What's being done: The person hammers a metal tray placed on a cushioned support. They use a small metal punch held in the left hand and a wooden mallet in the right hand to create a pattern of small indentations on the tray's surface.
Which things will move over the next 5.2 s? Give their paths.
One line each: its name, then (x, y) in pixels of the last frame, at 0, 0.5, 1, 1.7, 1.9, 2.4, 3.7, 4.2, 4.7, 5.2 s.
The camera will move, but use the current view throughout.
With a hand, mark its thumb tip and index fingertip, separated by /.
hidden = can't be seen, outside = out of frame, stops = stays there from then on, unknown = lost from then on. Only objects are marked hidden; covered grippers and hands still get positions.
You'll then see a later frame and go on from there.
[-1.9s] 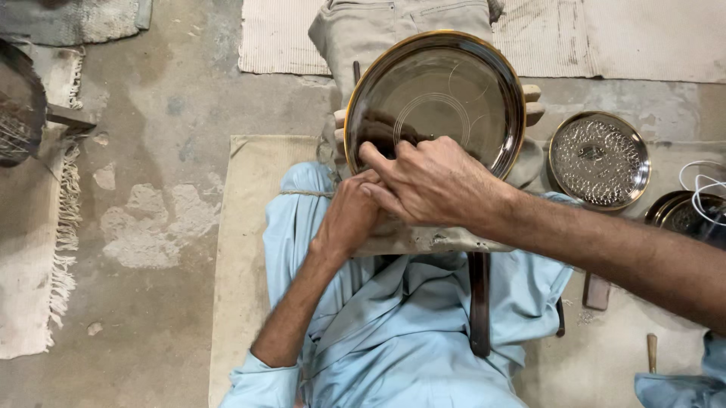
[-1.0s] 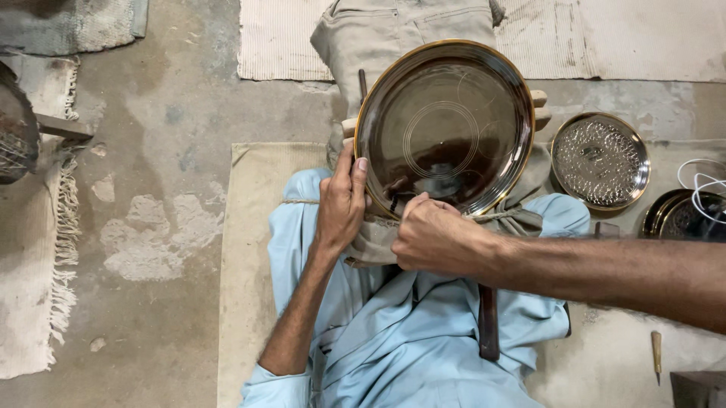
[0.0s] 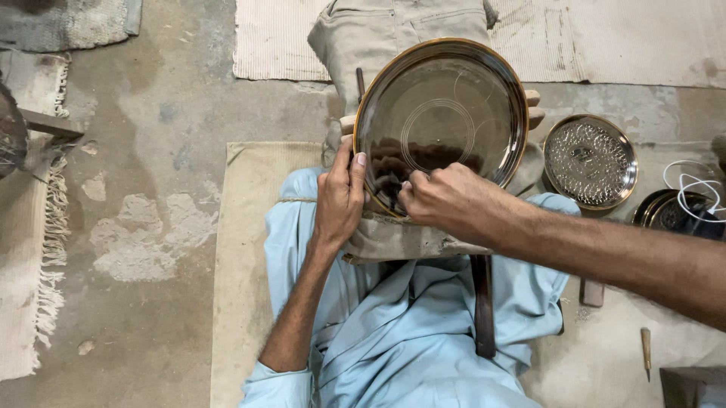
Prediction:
dark metal divider compass: (408, 197) (430, 197) (431, 181) (572, 124) (567, 124) (539, 31) (457, 182) (456, 182) (450, 186) (435, 188)
left hand: (360, 155)/(359, 133) (362, 156)/(360, 133) (364, 157)/(361, 134) (352, 142)/(346, 123) (356, 136)/(352, 125) (389, 210)/(374, 212) (430, 196)/(436, 177) (425, 196)/(437, 177) (420, 192)/(434, 172) (415, 188)/(424, 170)
right hand: (437, 203)/(425, 188) (449, 209)/(445, 191) (437, 190)/(449, 184) (528, 144)/(559, 128) (527, 142)/(550, 129) (507, 53)/(531, 31) (465, 193)/(450, 177) (469, 194)/(450, 177) (476, 199)/(452, 175) (461, 204)/(448, 191)

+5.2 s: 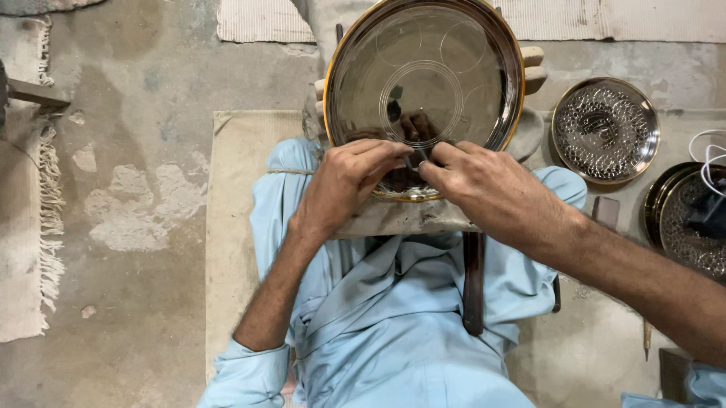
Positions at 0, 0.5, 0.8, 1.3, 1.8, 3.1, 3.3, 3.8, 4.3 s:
dark metal divider compass: (420, 167) (419, 169) (418, 170) (414, 163) (415, 167) (409, 165) (408, 166) (408, 165) (403, 156)
left hand: (397, 166)/(407, 147) (408, 178)/(416, 156) (414, 175)/(414, 161) (401, 171)/(416, 160) (353, 133)/(353, 116) (400, 174)/(408, 152) (400, 173)/(409, 156) (388, 172)/(404, 157) (381, 171)/(388, 162)
right hand: (449, 184)/(434, 169) (450, 187)/(436, 173) (448, 191)/(430, 170) (430, 184)/(423, 161) (419, 178)/(429, 168) (438, 171)/(424, 158) (436, 173)/(425, 159) (433, 167)/(420, 144) (423, 181)/(407, 166)

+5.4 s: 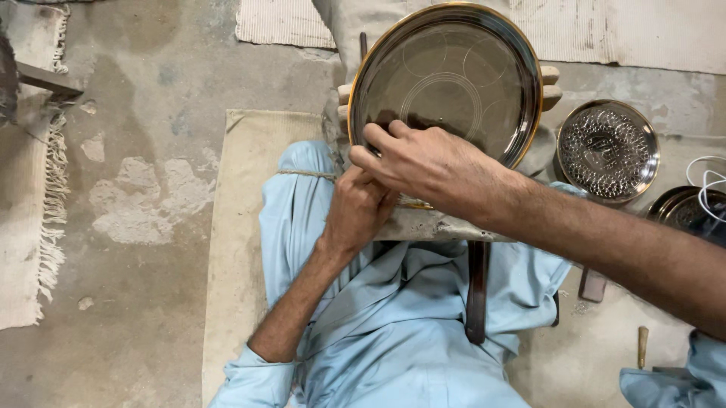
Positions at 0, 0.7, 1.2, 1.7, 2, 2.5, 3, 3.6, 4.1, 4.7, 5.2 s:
large round brass-rimmed metal tray: (445, 103) (445, 103) (445, 103) (445, 110) (444, 108) (444, 109) (444, 112) (447, 111) (451, 111) (449, 123) (449, 121)
dark metal divider compass: hidden hidden hidden (409, 189) (412, 179) (416, 163) (407, 168) (412, 183) (484, 160) (582, 130) (562, 20)
left hand: (398, 188)/(393, 178) (395, 189)/(395, 181) (343, 149)/(329, 121) (360, 141)/(359, 114) (360, 139)/(359, 113) (360, 139)/(359, 111) (360, 140)/(358, 111) (360, 140)/(357, 114) (361, 138)/(356, 109) (351, 123)/(348, 115) (383, 201)/(372, 203)
right hand: (409, 171)/(374, 150) (331, 205)/(315, 136) (428, 200)/(423, 186) (430, 213)/(424, 184) (407, 217)/(414, 215) (436, 163)/(434, 168) (434, 178)/(422, 161) (428, 211)/(433, 206) (408, 180)/(406, 177) (538, 147)/(563, 135) (528, 50)/(553, 21)

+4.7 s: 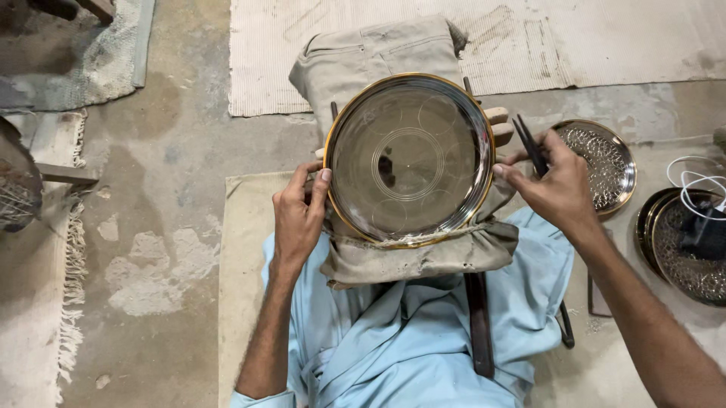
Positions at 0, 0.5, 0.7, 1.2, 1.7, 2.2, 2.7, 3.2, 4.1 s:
dark metal divider compass: (532, 148) (493, 62) (494, 74) (484, 193) (421, 203) (413, 204) (413, 205) (415, 211) (418, 216)
left hand: (326, 172)/(324, 165) (366, 235)/(357, 238) (356, 232)/(346, 238) (373, 202)/(372, 191) (394, 217)/(401, 202) (388, 214)/(398, 197) (386, 214)/(398, 196) (381, 211)/(396, 188) (368, 201)/(374, 185)
right hand: (497, 168)/(519, 155) (471, 89)/(486, 64) (467, 101)/(483, 80) (479, 208)/(463, 192) (434, 223)/(411, 205) (428, 220)/(409, 200) (431, 220)/(411, 199) (435, 234)/(416, 203) (426, 226)/(421, 196)

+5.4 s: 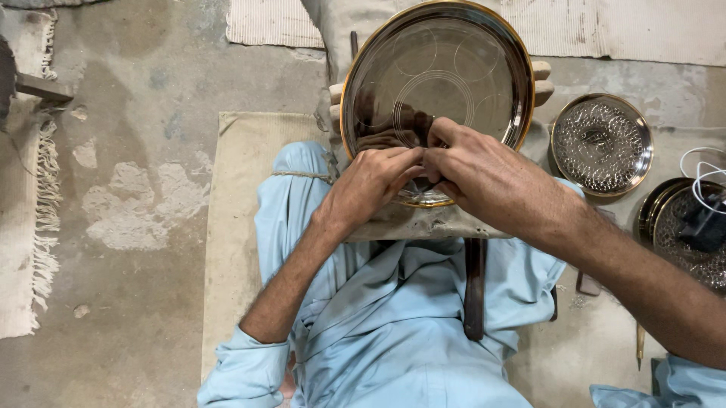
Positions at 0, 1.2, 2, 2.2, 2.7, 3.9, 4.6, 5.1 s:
dark metal divider compass: (433, 162) (434, 168) (430, 178) (432, 178) (419, 175) (440, 152) (443, 156) (399, 173)
left hand: (424, 175)/(417, 161) (406, 179)/(427, 155) (331, 139)/(333, 123) (335, 140)/(337, 128) (350, 148)/(352, 135) (418, 177)/(427, 149) (407, 180)/(417, 167) (372, 168)/(369, 154)
right hand: (435, 183)/(434, 171) (431, 197)/(430, 182) (429, 161)/(446, 168) (434, 160)/(452, 172) (419, 201)/(421, 191) (438, 165)/(419, 110) (405, 169)/(401, 106) (422, 195)/(421, 175)

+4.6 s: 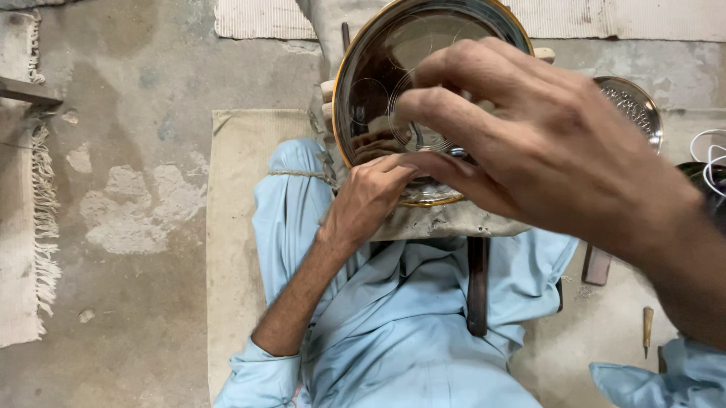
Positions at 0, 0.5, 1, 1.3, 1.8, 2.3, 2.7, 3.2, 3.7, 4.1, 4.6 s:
large round brass-rimmed metal tray: (433, 99) (433, 99) (436, 101) (435, 101) (436, 100) (436, 101) (437, 101) (434, 104) (441, 107) (438, 113) (439, 107)
dark metal divider compass: (442, 153) (399, 170) (409, 187) (415, 177) (425, 161) (420, 160) (420, 177) (417, 155) (510, 125) (559, 101) (561, 21)
left hand: (407, 177)/(417, 164) (370, 168)/(366, 153) (346, 139)/(339, 110) (347, 139)/(341, 107) (345, 141)/(340, 111) (347, 141)/(341, 111) (347, 139)/(340, 110) (345, 143)/(337, 113) (342, 129)/(338, 108) (344, 134)/(341, 123) (360, 180)/(349, 182)
right hand: (402, 171)/(396, 106) (422, 192)/(421, 171) (435, 204)/(429, 180) (412, 217)/(420, 217) (438, 164)/(443, 161) (443, 174)/(428, 151) (442, 203)/(447, 198) (443, 168)/(446, 163) (484, 165)/(513, 119) (526, 135)/(553, 104) (521, 48)/(554, 20)

